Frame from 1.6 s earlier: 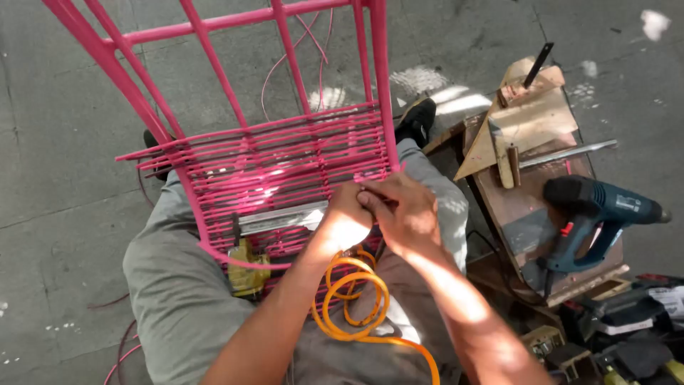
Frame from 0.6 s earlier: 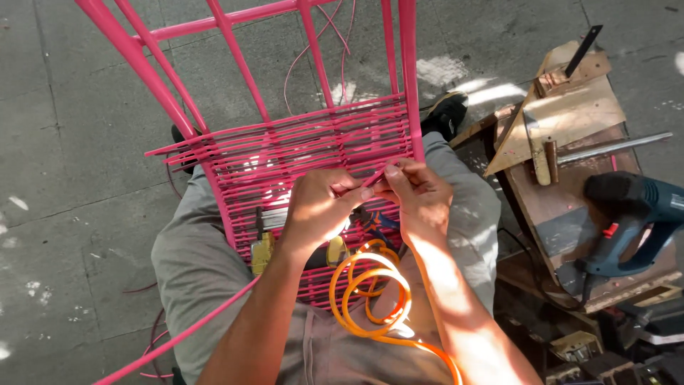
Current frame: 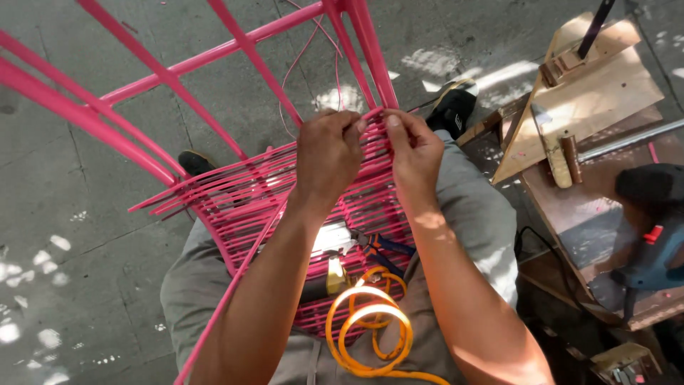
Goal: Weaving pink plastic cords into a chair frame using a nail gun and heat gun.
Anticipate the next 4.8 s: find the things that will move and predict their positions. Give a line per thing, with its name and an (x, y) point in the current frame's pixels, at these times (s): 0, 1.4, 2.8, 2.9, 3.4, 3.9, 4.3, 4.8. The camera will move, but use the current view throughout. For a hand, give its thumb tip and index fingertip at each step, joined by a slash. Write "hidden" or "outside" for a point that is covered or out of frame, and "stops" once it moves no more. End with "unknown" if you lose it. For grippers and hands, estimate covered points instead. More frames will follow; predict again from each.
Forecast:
yellow pneumatic nail gun: (316, 282) (335, 260) (403, 141) (402, 140) (401, 138) (398, 135) (405, 126) (435, 184)
pink plastic cord: (251, 255) (242, 221) (275, 206) (277, 206) (281, 207) (282, 203) (274, 193) (270, 209)
pink chair frame: (283, 171) (286, 168) (279, 166) (279, 165) (282, 165) (282, 163) (277, 158) (274, 171)
left hand: (360, 125)/(363, 123) (364, 109)/(364, 106) (354, 101)/(350, 95) (352, 101)/(351, 94) (349, 96)/(352, 95) (353, 100)/(355, 88) (354, 92)/(352, 85) (346, 118)/(339, 117)
right hand: (386, 122)/(383, 115) (293, 290)/(284, 273) (398, 168)/(395, 149) (398, 169)/(395, 150) (399, 168)/(395, 149) (400, 164)/(395, 152) (399, 161)/(407, 155) (427, 200)/(425, 202)

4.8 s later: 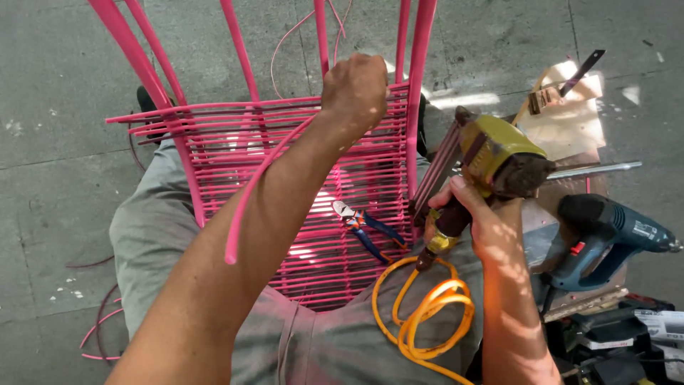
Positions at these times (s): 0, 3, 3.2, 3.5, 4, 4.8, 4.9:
yellow pneumatic nail gun: (486, 166) (419, 294) stops
wooden-handled knife: (530, 173) (530, 173) (530, 173) (531, 195) (531, 205) (520, 210) (519, 208)
pink plastic cord: (267, 163) (263, 204) stops
purple plastic cord: hidden hidden outside (506, 293) (350, 292) (363, 231) (357, 230)
pink chair frame: (291, 123) (333, 143) stops
right hand: (458, 182)/(451, 185) (471, 250)/(480, 232) (497, 242)/(513, 223) (515, 230)/(542, 212) (553, 234)/(565, 215) (543, 238)/(549, 204) (542, 237)/(550, 203)

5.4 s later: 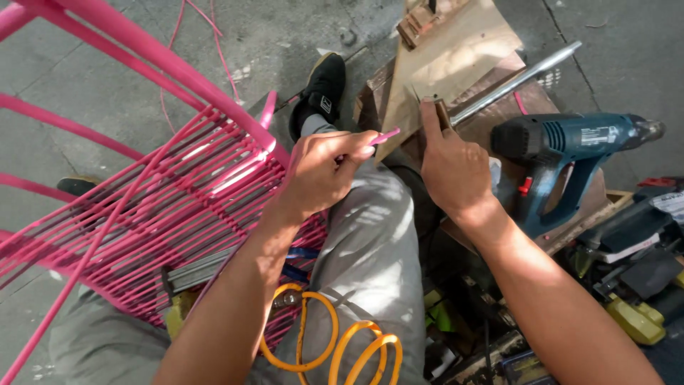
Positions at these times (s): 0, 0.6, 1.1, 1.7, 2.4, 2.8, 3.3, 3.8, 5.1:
wooden-handled knife: (419, 109) (433, 107) (433, 107) (428, 107) (420, 114) (423, 114) (422, 123) (396, 132) (389, 128)
purple plastic cord: (227, 265) (98, 277) (87, 260) (100, 278) (68, 269) (79, 259) (193, 271) (244, 217) (257, 219)
left hand: (364, 148)/(375, 134) (184, 125)/(186, 118) (188, 109)/(189, 103) (190, 112)/(197, 109) (195, 110)/(190, 105) (200, 108)/(190, 110) (332, 126)/(341, 116) (354, 126)/(356, 124) (361, 125)/(367, 115)
right hand: (429, 143)/(427, 99) (435, 140)/(438, 99) (434, 142)/(437, 97) (431, 145)/(434, 99) (424, 149)/(426, 106) (424, 146)/(428, 103) (429, 152)/(430, 112) (408, 156)/(404, 121) (405, 152)/(396, 119)

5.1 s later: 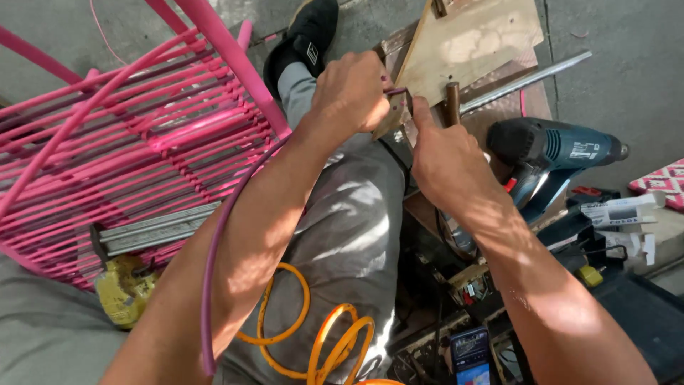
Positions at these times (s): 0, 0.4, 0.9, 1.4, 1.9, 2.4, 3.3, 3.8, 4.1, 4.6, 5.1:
yellow pneumatic nail gun: (128, 280) (128, 280) (128, 280) (128, 280) (128, 280) (128, 280) (128, 280) (128, 280) (128, 280) (223, 229) (352, 139)
wooden-handled knife: (410, 109) (408, 109) (462, 67) (460, 85) (471, 84) stops
purple plastic cord: (240, 187) (247, 200) (41, 223) (51, 222) (49, 223) (70, 329) (112, 277) (62, 176) (54, 189) (97, 182) (153, 153)
left hand: (376, 99)/(384, 88) (385, 102)/(385, 97) (174, 30)/(172, 26) (186, 33)/(186, 28) (199, 38)/(204, 40) (241, 126)/(246, 111) (262, 120)/(255, 105) (194, 11)/(190, 11) (205, 17)/(200, 12) (233, 26)/(229, 18) (224, 23)/(221, 13)
right hand: (426, 140)/(420, 100) (420, 136)/(419, 101) (443, 109)/(474, 57) (449, 117)/(488, 66) (437, 119)/(465, 78) (241, 119)/(241, 93) (299, 87)/(291, 80) (268, 82)/(257, 80) (192, 242)/(187, 231) (219, 268)/(205, 261) (413, 127)/(418, 110)

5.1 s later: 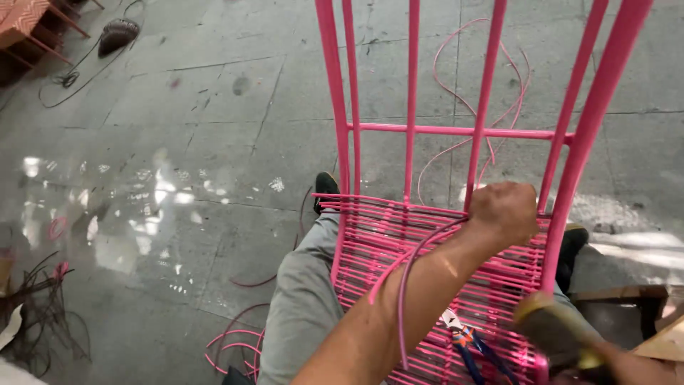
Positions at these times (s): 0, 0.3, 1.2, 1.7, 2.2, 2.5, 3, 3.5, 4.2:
yellow pneumatic nail gun: (556, 332) (631, 319) (569, 288) (568, 281) (571, 278) (571, 279) (580, 280) (584, 275) (625, 367)
purple plastic cord: (419, 248) (397, 269) (398, 265) (401, 271) (402, 273) (403, 272) (407, 270) (407, 267) (388, 267)
pink chair frame: (438, 225) (432, 239) (419, 232) (419, 232) (419, 231) (420, 231) (425, 232) (429, 230) (413, 238)
left hand: (522, 218)/(520, 212) (519, 222)/(517, 219) (515, 221)/(514, 214) (513, 219)/(516, 214) (514, 219)/(518, 212) (517, 218)/(520, 213) (520, 209)/(524, 208) (523, 213)/(524, 207) (490, 227)/(494, 223)
right hand: (617, 365)/(626, 353) (582, 330)/(592, 337) (536, 303)/(543, 302) (535, 300)/(543, 290) (540, 301)/(548, 306) (539, 301)/(546, 299) (543, 300)/(550, 299) (547, 297)/(553, 298) (567, 366)/(579, 359)

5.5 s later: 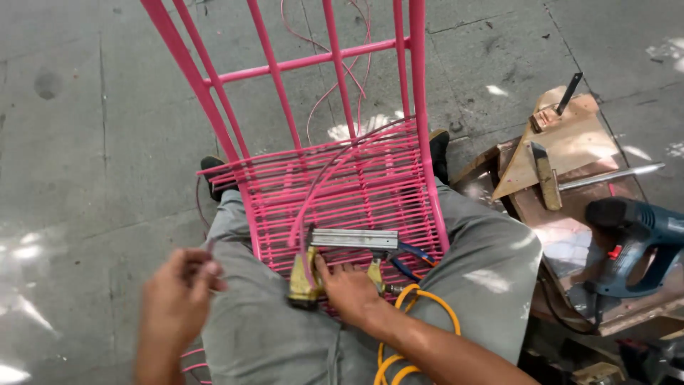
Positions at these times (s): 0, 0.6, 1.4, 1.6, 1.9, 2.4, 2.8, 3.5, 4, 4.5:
yellow pneumatic nail gun: (312, 274) (326, 279) stops
blue Bosch heat gun: (643, 235) (643, 231) outside outside (638, 227) (540, 260) (426, 331) (529, 294) (507, 256) (486, 212)
pink plastic cord: (323, 180) (323, 180) (323, 180) (323, 180) (323, 180) (323, 180) (323, 180) (323, 180) (339, 195) (318, 207)
purple plastic cord: (321, 173) (321, 173) (321, 173) (321, 173) (321, 173) (321, 173) (321, 173) (321, 173) (331, 194) (308, 191)
short purple cord offcut: (210, 252) (248, 268) (232, 257) (232, 259) (278, 272) (188, 282) (78, 293) (206, 268) (299, 251) (241, 254)
left hand: (212, 266)/(209, 260) (255, 274)/(256, 265) (238, 261)/(237, 255) (244, 259)/(246, 254) (285, 271)/(291, 268) (212, 252)/(230, 257) (54, 291)/(91, 291) (193, 260)/(209, 265) (323, 243)/(325, 250) (276, 267)/(258, 265)
right hand: (336, 286)/(322, 253) (605, 255)/(652, 261) unknown

